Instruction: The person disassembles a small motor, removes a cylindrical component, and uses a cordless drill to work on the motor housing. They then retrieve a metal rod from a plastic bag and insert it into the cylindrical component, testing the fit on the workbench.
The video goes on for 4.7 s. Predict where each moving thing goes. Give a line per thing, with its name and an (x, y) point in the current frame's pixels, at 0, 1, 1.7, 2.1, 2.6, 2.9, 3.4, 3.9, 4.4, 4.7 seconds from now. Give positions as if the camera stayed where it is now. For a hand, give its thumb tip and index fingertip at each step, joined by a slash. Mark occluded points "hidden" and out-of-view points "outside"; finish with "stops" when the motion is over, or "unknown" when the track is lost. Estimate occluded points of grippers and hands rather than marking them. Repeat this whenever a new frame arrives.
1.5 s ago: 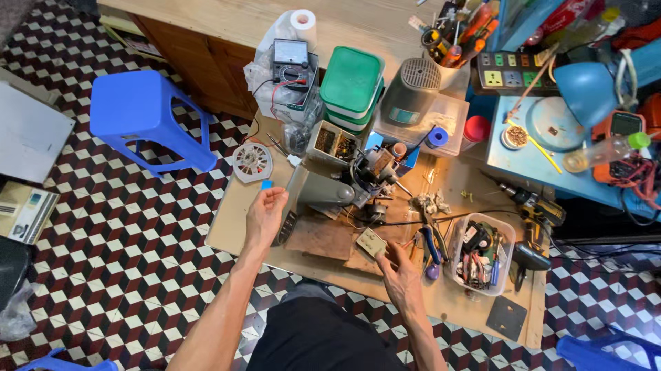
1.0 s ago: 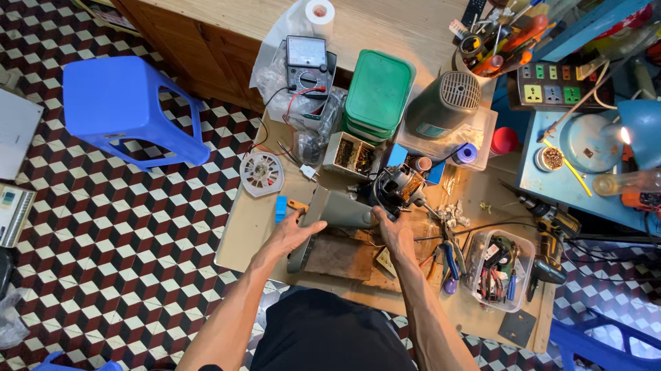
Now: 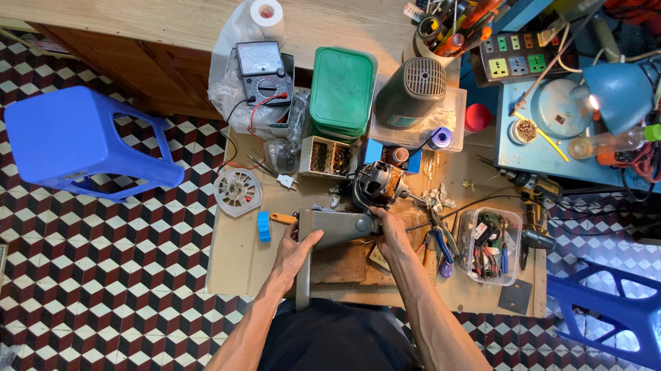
gray fan stand with exposed motor: (346, 225) (362, 257) (435, 282) (396, 269) (350, 250) (342, 243) (351, 221) stops
left hand: (321, 235)/(305, 223) (345, 285)/(308, 255) (446, 334)/(416, 287) (399, 309)/(360, 275) (330, 274)/(306, 254) (319, 258)/(310, 242) (305, 243)/(279, 224) (509, 280)/(494, 245) (535, 284)/(538, 264) (568, 297)/(571, 278)
right hand: (372, 206)/(371, 209) (402, 240)/(401, 232) (474, 263)/(468, 258) (436, 257)/(435, 253) (385, 229)/(397, 226) (373, 233)/(393, 226) (441, 289)/(454, 276) (642, 275)/(634, 267) (628, 300)/(620, 294) (639, 347)/(631, 340)

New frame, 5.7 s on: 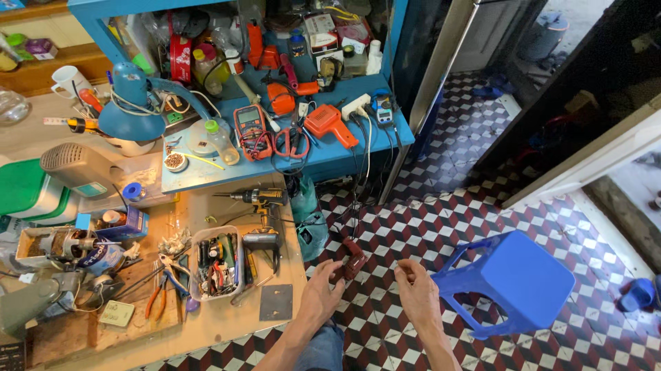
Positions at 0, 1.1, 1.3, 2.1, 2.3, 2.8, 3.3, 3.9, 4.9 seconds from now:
white power plug with cord: (362, 112) (362, 112) (356, 112) (354, 119) (360, 121) (337, 178) (298, 260) hidden hidden
left hand: (342, 282)/(339, 263) (346, 128)/(345, 109) (343, 123)/(343, 107) (337, 132)/(338, 110) (339, 126)/(340, 107) (334, 201)/(344, 202) (335, 270)/(333, 271) (336, 239)/(324, 236) (345, 268)/(332, 255)
right hand: (399, 269)/(401, 264) (364, 121)/(368, 126) (358, 124)/(366, 128) (359, 132)/(364, 136) (367, 131)/(371, 136) (346, 189)/(350, 198) (320, 262)/(317, 257) (346, 242)/(346, 237) unknown

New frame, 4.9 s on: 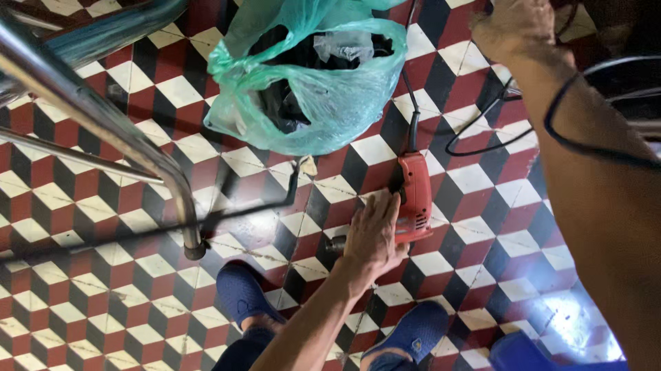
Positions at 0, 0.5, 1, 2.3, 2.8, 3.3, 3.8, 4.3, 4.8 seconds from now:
black tool tray: hidden outside (497, 64) (483, 52) stops
shiny metal cylinder: hidden hidden (588, 65) (568, 97) (589, 86) hidden hidden hidden hidden
left hand: (404, 243)/(395, 189) (405, 247)/(390, 193) (409, 171)/(424, 140) (391, 225)/(389, 187) (417, 254)/(399, 208) outside unknown

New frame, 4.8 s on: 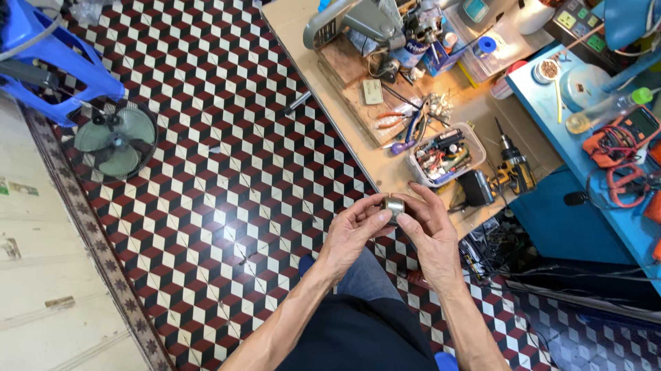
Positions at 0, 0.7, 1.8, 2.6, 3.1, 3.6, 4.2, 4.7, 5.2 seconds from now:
shiny metal cylinder: (393, 206) (413, 85) (487, 77) (528, 74) (529, 82) (510, 89) outside (361, 47) (360, 44)
left hand: (383, 213)/(388, 197) (406, 110)/(400, 98) (475, 94)/(474, 90) (513, 90)/(527, 77) (508, 93)/(535, 76) (495, 101)/(519, 83) outside (357, 49)/(365, 41) (376, 45)/(371, 47)
right hand: (402, 219)/(412, 188) (436, 97)/(424, 90) (479, 110)/(483, 114) (517, 100)/(528, 107) (520, 103)/(530, 112) (507, 106)/(518, 112) (446, 74)/(457, 73) (392, 155)/(405, 159) (365, 143)/(373, 153)

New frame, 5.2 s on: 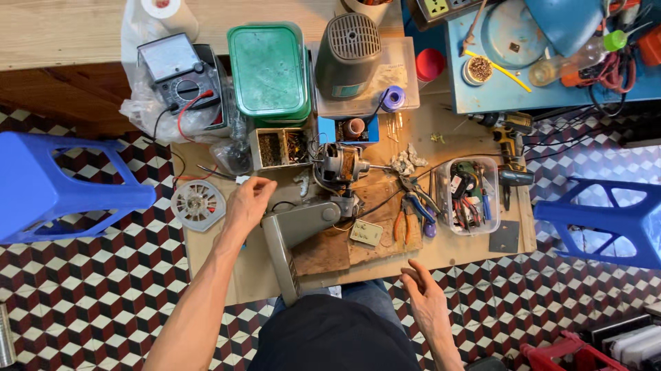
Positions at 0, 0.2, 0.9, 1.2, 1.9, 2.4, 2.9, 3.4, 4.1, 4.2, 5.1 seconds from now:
gray fan stand with exposed motor: (312, 217) (312, 217) (314, 217) (321, 227) (397, 246) (393, 229) (384, 210) (393, 227) (420, 208) (416, 205) (390, 210)
left hand: (274, 187)/(266, 185) (271, 202)/(255, 196) (298, 230)/(272, 216) (319, 247)/(274, 228) (328, 203)/(309, 184) (321, 181)/(298, 153) (312, 178)/(284, 159) (355, 184)/(337, 150) (353, 196)/(332, 165) (351, 195)/(331, 165) (333, 210)/(308, 180)
right hand: (406, 275)/(409, 261) (372, 229)/(372, 223) (330, 192)/(339, 191) (344, 201)/(345, 199) (392, 212)/(372, 221) (379, 200)/(364, 217) (372, 184)/(360, 194) (364, 203)/(357, 215) (524, 173)/(520, 172) (528, 162)/(525, 161) (498, 110)/(495, 108)

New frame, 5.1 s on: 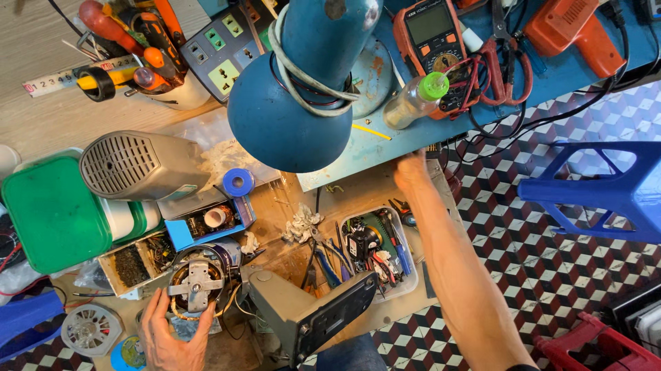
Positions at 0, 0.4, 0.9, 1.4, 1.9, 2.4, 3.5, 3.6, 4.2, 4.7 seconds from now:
gray fan stand with exposed motor: (275, 297) (275, 296) (281, 288) (280, 278) (277, 270) (262, 300) (265, 312) (264, 312) (269, 316) (260, 319)
yellow and black cordless drill: (415, 160) (415, 160) (442, 171) (500, 262) (269, 316) (225, 303) (218, 331) (219, 330) (242, 311) (226, 285)
left hand: (211, 311)/(164, 292) (211, 311)/(164, 293) (214, 306)/(162, 281) (222, 279)/(176, 254) (230, 262)/(174, 240) (215, 285)/(173, 247) (227, 279)/(197, 237) (227, 278)/(197, 237) (233, 281)/(199, 239) (217, 279)/(195, 237)
right hand: (397, 127)/(395, 123) (412, 169)/(423, 160) (432, 194)/(438, 188) (478, 250)/(495, 225) (287, 299)/(293, 269) (255, 307)/(266, 283) (251, 333)/(258, 303) (251, 332)/(257, 304) (290, 317)/(281, 298) (270, 290)/(281, 270)

